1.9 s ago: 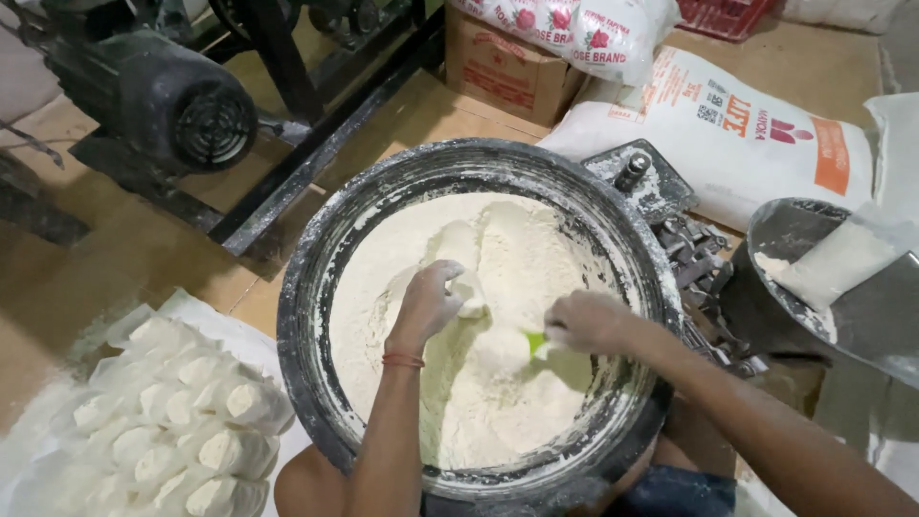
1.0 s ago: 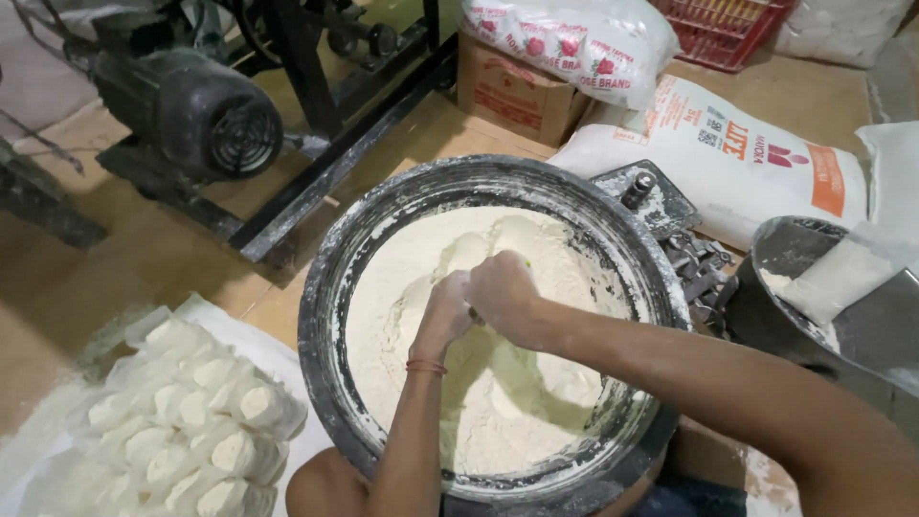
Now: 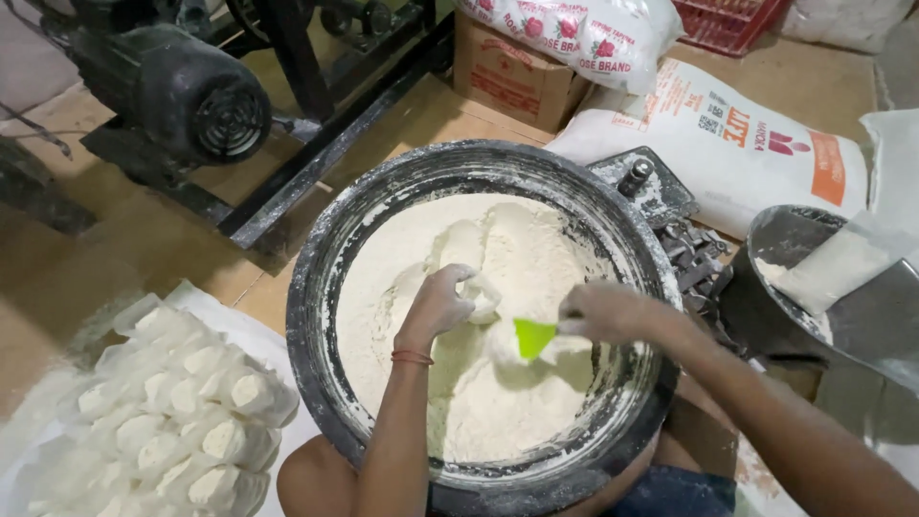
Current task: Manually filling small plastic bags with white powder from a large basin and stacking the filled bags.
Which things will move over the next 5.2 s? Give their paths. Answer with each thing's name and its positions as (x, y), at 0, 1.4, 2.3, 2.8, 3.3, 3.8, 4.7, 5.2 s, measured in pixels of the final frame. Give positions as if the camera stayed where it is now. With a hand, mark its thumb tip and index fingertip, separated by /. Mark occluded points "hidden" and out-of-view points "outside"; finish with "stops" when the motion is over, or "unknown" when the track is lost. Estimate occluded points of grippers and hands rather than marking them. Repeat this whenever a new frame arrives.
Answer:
green plastic scoop: (537, 336) (534, 386) stops
small clear plastic bag: (478, 299) (480, 292) (482, 309) (652, 268) (821, 275) (826, 284) stops
small clear plastic bag: hidden hidden hidden hidden hidden hidden (508, 312) (501, 260)
left hand: (467, 307)/(473, 276) (484, 298)/(480, 278) (470, 276)/(459, 302) (632, 239)/(613, 238) (812, 236)/(807, 233) (771, 218)/(756, 208) (499, 321)/(487, 282) (465, 251)/(453, 274)
right hand: (568, 333)/(579, 332) (499, 289)/(508, 299) (514, 321)/(511, 315) (680, 286)/(672, 261) (862, 284)/(870, 276) (856, 305)/(880, 288) (537, 310)/(545, 315) (537, 256)/(543, 261)

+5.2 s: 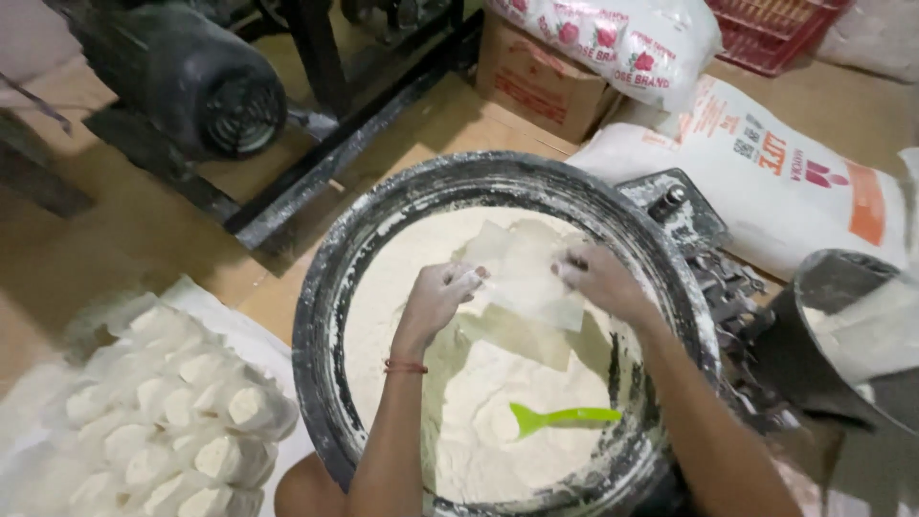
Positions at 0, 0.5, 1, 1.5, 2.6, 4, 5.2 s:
green plastic scoop: (549, 418) (549, 418) (549, 418) (549, 418) (549, 418) hidden (567, 340)
small clear plastic bag: (523, 280) (521, 283) (542, 310) (520, 324) (523, 317) (503, 322) (532, 343)
left hand: (486, 269)/(472, 291) (475, 271)/(473, 276) (526, 296)/(532, 306) (513, 292)/(493, 314) (510, 320)/(505, 313) (477, 324)/(478, 304) (523, 359)/(517, 333)
right hand: (560, 278)/(565, 283) (563, 279)/(555, 271) (566, 249)/(551, 246) (531, 303)/(530, 311) (543, 310)/(524, 305) (567, 356)/(562, 357) (593, 345)/(602, 351)

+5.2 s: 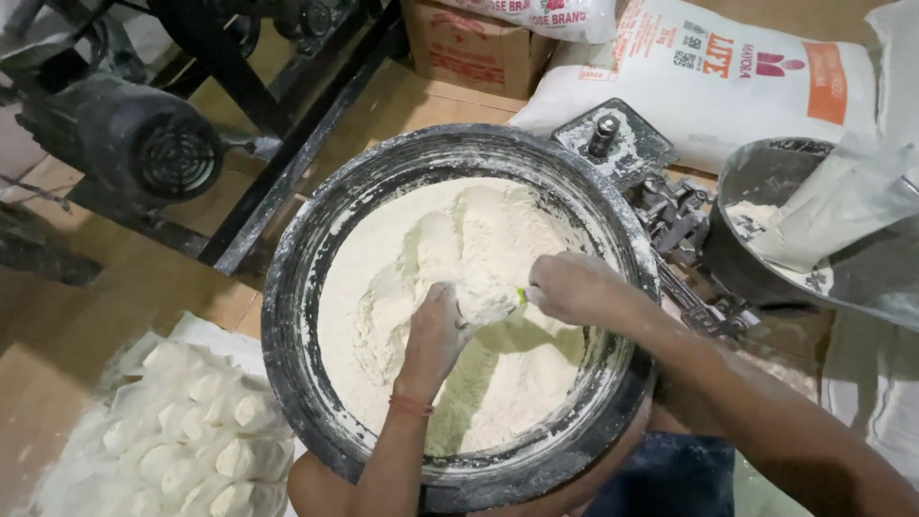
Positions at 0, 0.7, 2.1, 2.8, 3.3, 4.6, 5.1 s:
green plastic scoop: (514, 297) hidden hidden hidden (508, 268) hidden (524, 266)
small clear plastic bag: (477, 307) (471, 311) (451, 309) (469, 309) (469, 306) (472, 308) (452, 303)
left hand: (471, 324)/(462, 301) (474, 324)/(459, 317) (449, 325)/(448, 291) (476, 318)/(476, 289) (461, 309)/(458, 284) (461, 316)/(459, 287) (454, 307)/(441, 275)
right hand: (544, 297)/(557, 300) (499, 290)/(507, 294) (532, 342)/(537, 342) (482, 307)/(489, 300) (560, 276)/(561, 283) (498, 287)/(505, 301) (478, 295)/(485, 301)

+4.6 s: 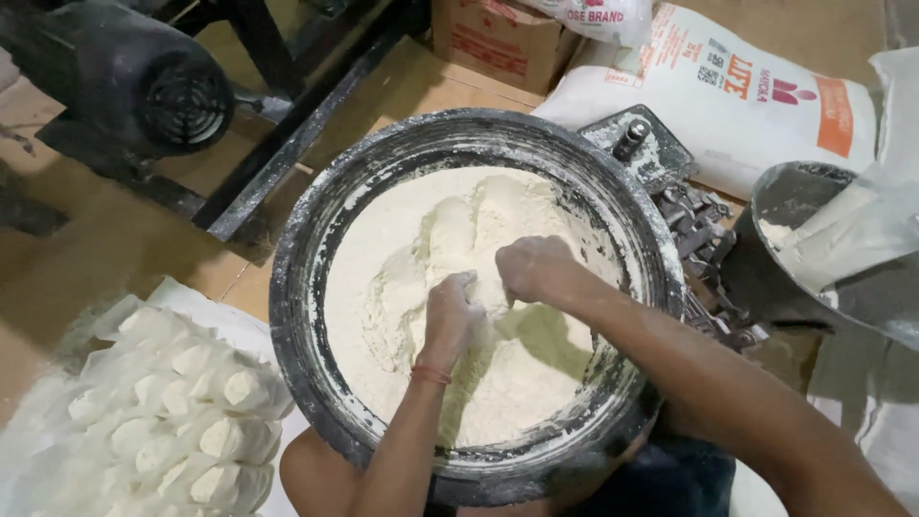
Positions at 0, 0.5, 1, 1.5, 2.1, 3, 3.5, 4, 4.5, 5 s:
green plastic scoop: hidden (544, 262) (485, 280) (544, 327) (560, 332) stops
small clear plastic bag: (485, 299) (467, 292) (473, 300) (480, 296) (483, 300) (488, 302) (491, 304) (830, 226) (801, 290) (816, 306)
left hand: (474, 306)/(473, 276) (468, 296)/(458, 262) (459, 298)/(452, 262) (470, 299)/(457, 267) (461, 292)/(463, 303) (476, 292)/(462, 301) (466, 299)/(458, 296) (787, 183)/(767, 174) (819, 241)/(812, 237) (625, 270)/(611, 259)
right hand: (514, 281)/(518, 295) (498, 286)/(503, 293) (522, 292)/(522, 298) (518, 291)/(521, 268) (504, 279)/(510, 268) (512, 289)/(504, 286) (513, 296)/(527, 296) (912, 239)/(901, 235) (852, 299)/(857, 297) outside

